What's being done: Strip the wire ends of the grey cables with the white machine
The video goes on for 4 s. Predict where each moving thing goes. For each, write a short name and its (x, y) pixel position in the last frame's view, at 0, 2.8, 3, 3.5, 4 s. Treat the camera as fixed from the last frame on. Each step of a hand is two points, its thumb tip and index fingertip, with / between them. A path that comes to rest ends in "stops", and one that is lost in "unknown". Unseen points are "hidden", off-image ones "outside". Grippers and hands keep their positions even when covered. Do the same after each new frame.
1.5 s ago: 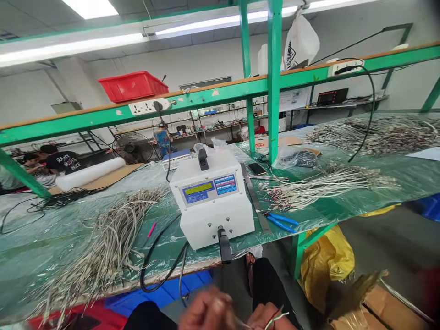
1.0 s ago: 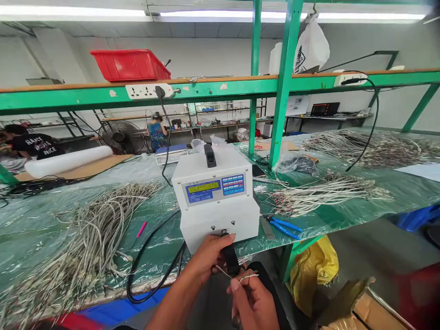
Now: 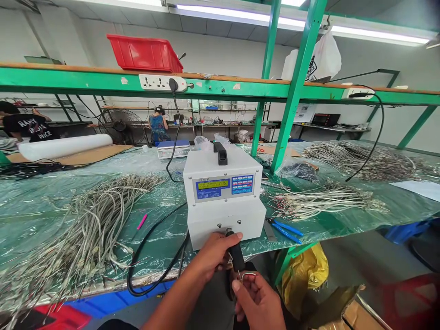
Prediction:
grey cable with coloured wire ends: (240, 278) hidden hidden (250, 297) (252, 291)
left hand: (245, 234)/(231, 248) (221, 252)/(219, 276) (242, 235)/(223, 254) (240, 234)/(226, 250) (220, 232)/(227, 263)

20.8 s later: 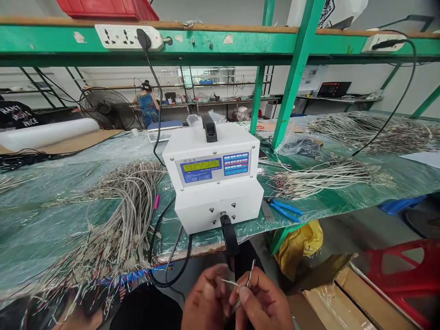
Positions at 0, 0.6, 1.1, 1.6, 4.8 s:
grey cable with coloured wire ends: (244, 288) (244, 294) (240, 270) (237, 257) hidden
left hand: (215, 279)/(224, 265) (232, 285)/(226, 301) (235, 217)/(224, 237) (236, 219)/(226, 237) (226, 218)/(217, 238)

